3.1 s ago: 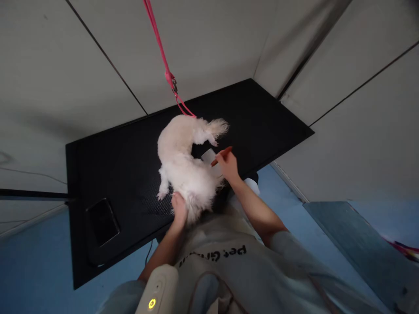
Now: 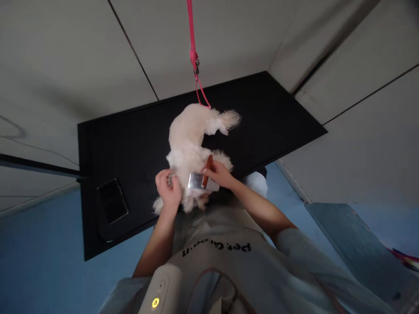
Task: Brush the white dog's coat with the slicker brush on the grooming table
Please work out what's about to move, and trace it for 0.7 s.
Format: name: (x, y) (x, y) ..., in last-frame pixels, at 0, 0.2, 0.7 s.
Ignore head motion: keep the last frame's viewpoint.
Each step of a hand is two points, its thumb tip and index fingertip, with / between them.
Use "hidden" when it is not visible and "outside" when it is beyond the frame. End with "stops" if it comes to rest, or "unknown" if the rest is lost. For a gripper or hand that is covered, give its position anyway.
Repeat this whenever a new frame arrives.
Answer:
slicker brush with wooden handle: (204, 178) (213, 164) (215, 152)
left hand: (178, 176)/(179, 172) (201, 185)/(200, 182) (179, 193)/(181, 195)
right hand: (208, 161)/(210, 161) (218, 152)/(218, 154) (213, 150)/(213, 151)

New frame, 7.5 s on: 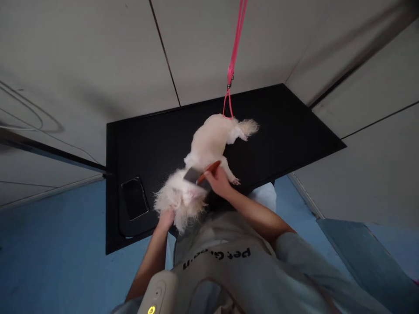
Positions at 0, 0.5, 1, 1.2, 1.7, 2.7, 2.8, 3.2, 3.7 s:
slicker brush with wooden handle: (201, 175) (213, 169) (211, 175) (199, 189) (218, 166) (235, 171) (236, 171) (233, 142) (216, 154)
small white dog: (202, 160) (202, 161) (201, 162) (201, 163) (203, 161) (215, 152) (214, 151) (214, 153) (209, 147)
left hand: (180, 206)/(179, 197) (177, 198)/(177, 189) unknown
right hand: (205, 169)/(208, 169) (212, 170)/(213, 171) (214, 169)/(215, 171) (211, 168)/(212, 169) (216, 167)/(216, 168) (242, 162)/(243, 162) (240, 160)/(241, 161) (226, 153)/(228, 153) (214, 159)/(215, 158)

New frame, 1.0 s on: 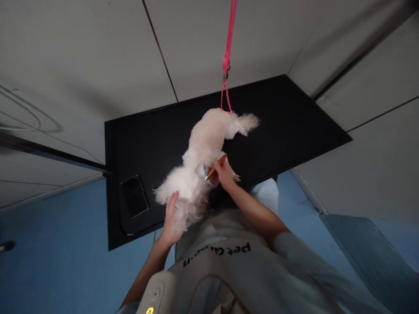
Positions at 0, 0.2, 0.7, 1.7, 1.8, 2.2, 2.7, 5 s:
slicker brush with wooden handle: (211, 172) (199, 186) (217, 163) (236, 168) (236, 167) (233, 137) (216, 151) (250, 173)
small white dog: (201, 159) (201, 160) (203, 158) (215, 148) (213, 148) (214, 149) (209, 144) (221, 151)
right hand: (214, 166)/(215, 168) (210, 165)/(212, 166) (216, 164)/(216, 165) (243, 159)/(244, 158) (240, 156)/(242, 157) (226, 149)/(228, 150) (213, 156)/(215, 154) (263, 164)/(263, 164)

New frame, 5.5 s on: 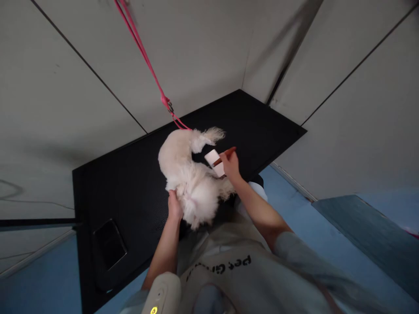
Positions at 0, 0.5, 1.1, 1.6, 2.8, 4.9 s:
slicker brush with wooden handle: (217, 160) (199, 185) (198, 179) (201, 167) hidden (197, 180)
right hand: (215, 161)/(217, 161) (206, 167)/(209, 167) (204, 161)/(207, 162) (203, 159)/(206, 160) unknown

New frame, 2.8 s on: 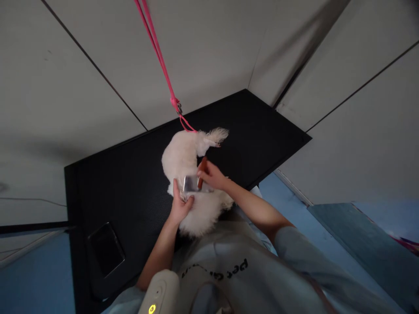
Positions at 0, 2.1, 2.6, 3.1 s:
slicker brush with wooden handle: hidden (202, 187) (205, 177) (212, 169)
left hand: (194, 196)/(173, 180) (183, 196)/(184, 196) stops

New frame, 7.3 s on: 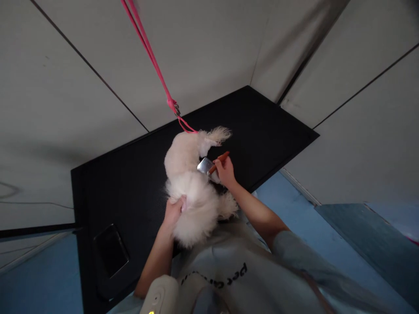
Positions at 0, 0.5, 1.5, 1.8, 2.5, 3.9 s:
slicker brush with wooden handle: (211, 167) (191, 188) (213, 173) (209, 170) (200, 162) (204, 155)
left hand: (187, 196)/(186, 197) (171, 191)/(184, 190) (187, 207)/(180, 200) (185, 202)/(182, 206) (177, 189)/(182, 187) (186, 189)/(184, 185)
right hand: (213, 166)/(214, 166) (194, 173)/(197, 172) (211, 170)/(212, 170) unknown

